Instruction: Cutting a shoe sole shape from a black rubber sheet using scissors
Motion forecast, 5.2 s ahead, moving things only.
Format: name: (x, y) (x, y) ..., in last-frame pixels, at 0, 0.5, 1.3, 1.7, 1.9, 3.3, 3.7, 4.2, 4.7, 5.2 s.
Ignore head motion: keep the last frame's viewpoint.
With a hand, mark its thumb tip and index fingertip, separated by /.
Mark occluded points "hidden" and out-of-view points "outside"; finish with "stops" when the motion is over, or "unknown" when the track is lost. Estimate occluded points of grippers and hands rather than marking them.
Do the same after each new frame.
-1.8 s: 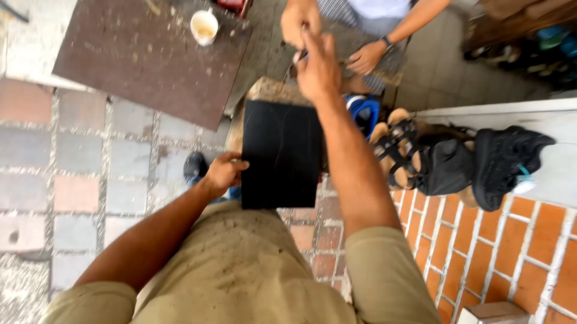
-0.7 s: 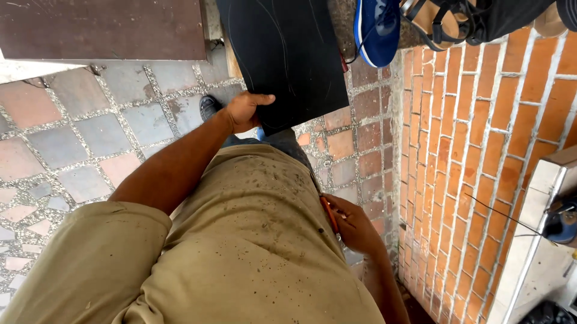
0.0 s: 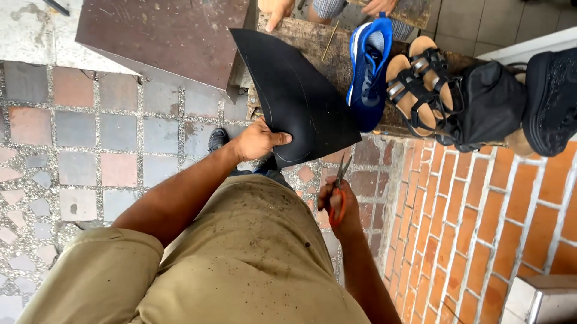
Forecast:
black rubber sheet with sole outline: (298, 97) (268, 128) (142, 112) (102, 115) (101, 123) (159, 139) (161, 138) (180, 135) (173, 142) (171, 142)
orange-handled scissors: (338, 191) (340, 154) (229, 193) (201, 207) (196, 211) (243, 213) (241, 216) (243, 217) (236, 220) (241, 219)
left hand: (293, 137)/(293, 126) (263, 172)/(262, 143) (161, 148)/(156, 139) (131, 159)/(128, 149) (131, 168)/(130, 159) (175, 187)/(178, 178) (178, 188)/(182, 179) (193, 193)/(199, 180) (181, 200)/(188, 188) (185, 200)/(193, 180)
right hand: (335, 197)/(329, 180) (318, 145)/(325, 125) (207, 194)/(214, 187) (181, 208)/(189, 195) (174, 206)/(184, 201) (221, 217)/(231, 211) (219, 223)/(230, 214) (220, 217)/(226, 213) (213, 221)/(216, 209) (222, 225)/(224, 211)

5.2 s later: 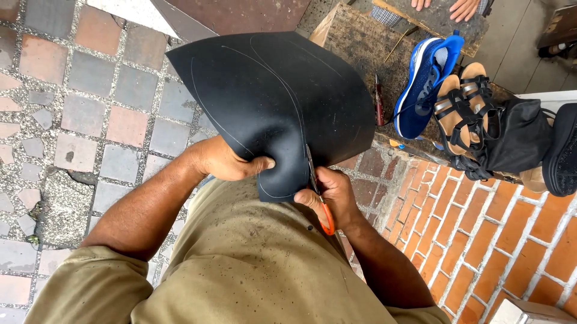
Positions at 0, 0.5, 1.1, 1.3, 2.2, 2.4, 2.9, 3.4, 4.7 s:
black rubber sheet with sole outline: (275, 103) (277, 100) (278, 97) (278, 111) (302, 87) (306, 79) (300, 82) (305, 93) (303, 111)
orange-handled scissors: (316, 192) (320, 188) (317, 188) (319, 186) (320, 181) (321, 182) (323, 177) (332, 173) (344, 160)
left hand: (273, 162)/(286, 145) (277, 169)/(284, 160) (274, 175)/(272, 173) (274, 178)/(270, 175) (279, 135)/(280, 117) (281, 133)/(285, 113) (281, 137)/(289, 116) (283, 144)/(293, 122) (286, 155)/(300, 135)
right hand: (298, 194)/(299, 181) (301, 184)/(293, 173) (298, 183)/(297, 177) (300, 181)/(295, 174) (301, 179)/(305, 166) (301, 178)/(303, 167) (305, 174)/(306, 164) (310, 162)/(302, 150) (320, 157)/(319, 145)

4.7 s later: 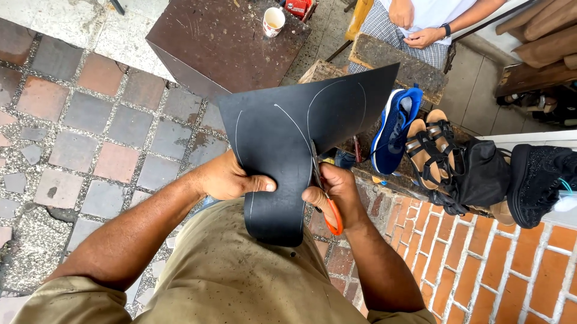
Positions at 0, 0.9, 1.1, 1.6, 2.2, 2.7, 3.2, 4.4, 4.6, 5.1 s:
black rubber sheet with sole outline: (287, 148) (291, 155) (295, 160) (303, 158) (322, 166) (342, 169) (362, 162) (375, 118) (381, 116) (406, 125)
orange-handled scissors: (323, 191) (334, 182) (340, 181) (349, 181) (361, 193) (377, 198) (392, 190) (421, 166) (427, 166) (455, 174)
left hand: (272, 187)/(284, 169) (281, 187)/(296, 168) (286, 190)/(298, 174) (289, 188)/(308, 164) (328, 167)/(343, 135) (342, 172)/(363, 150) (362, 165)/(386, 149) (387, 122)/(413, 119) (396, 123)/(420, 123) (421, 135)/(441, 137)
right hand: (301, 188)/(300, 178) (306, 183)/(309, 176) (313, 182)/(311, 169) (321, 182)/(328, 174) (341, 180)/(339, 164) (353, 187)/(354, 168) (371, 181)/(374, 179) (395, 166)/(402, 156) (402, 162)/(409, 154) (428, 173)/(435, 163)

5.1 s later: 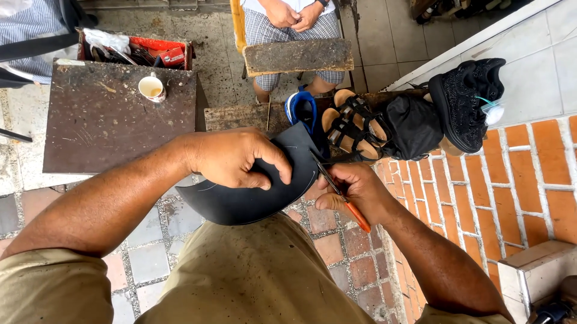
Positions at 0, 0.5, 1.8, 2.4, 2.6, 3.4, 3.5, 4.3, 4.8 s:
black rubber sheet with sole outline: (252, 191) (265, 191) (189, 137) (246, 147) (222, 136) (231, 140) (236, 144) (228, 138) (227, 139)
orange-handled scissors: (339, 191) (352, 189) (330, 177) (304, 192) (307, 198) (309, 204) (309, 204) (306, 203) (301, 201)
left hand: (273, 190)/(291, 182) (287, 190)/(305, 187) (89, 83)/(172, 110) (265, 176)/(260, 159) (254, 175)/(250, 156) (261, 174)/(269, 165) (261, 172)/(269, 162) (262, 176)/(268, 169) (257, 171)/(264, 166)
right hand: (314, 203)/(318, 188) (324, 198)/(328, 184) (310, 185)/(312, 179) (281, 186)/(286, 179) (286, 197)/(291, 189) (287, 205)/(296, 195) (287, 206)/(296, 197) (285, 205)/(294, 197) (281, 205)/(287, 194)

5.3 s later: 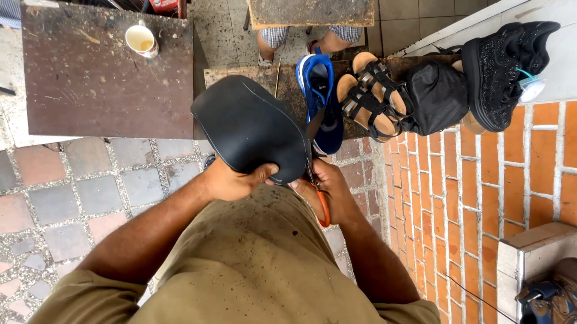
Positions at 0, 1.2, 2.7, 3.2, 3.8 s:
black rubber sheet with sole outline: (252, 128) (248, 110) (244, 85) (252, 94) (250, 115)
orange-handled scissors: (315, 184) (312, 161) (296, 160) (302, 164) (300, 168)
left hand: (273, 170)/(277, 171) (268, 159)/(271, 164) (256, 114)/(249, 94) (258, 125)/(254, 103) (261, 135)/(256, 118)
right hand: (290, 180)/(290, 176) (285, 157)/(284, 151) (282, 158)/(279, 155) (281, 167)/(282, 157) (273, 170)/(271, 156)

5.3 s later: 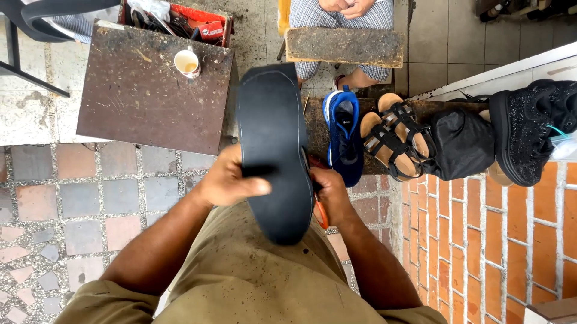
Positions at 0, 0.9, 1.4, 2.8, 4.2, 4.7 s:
black rubber sheet with sole outline: (274, 153) (275, 166) (274, 183) (275, 193) (265, 177) (284, 170)
orange-handled scissors: (318, 205) (312, 205) (311, 201) (310, 196) (337, 173) (342, 185)
left hand: (272, 188)/(277, 158) (283, 150)/(281, 134) (280, 154)/(282, 136) (279, 129)/(270, 113) (286, 143)/(294, 123) (294, 141)/(303, 135)
right hand: (290, 191)/(297, 184) (280, 188)/(289, 180) (282, 187)/(289, 176) (289, 174)/(291, 170) (308, 178)/(314, 161) (305, 187)/(319, 169)

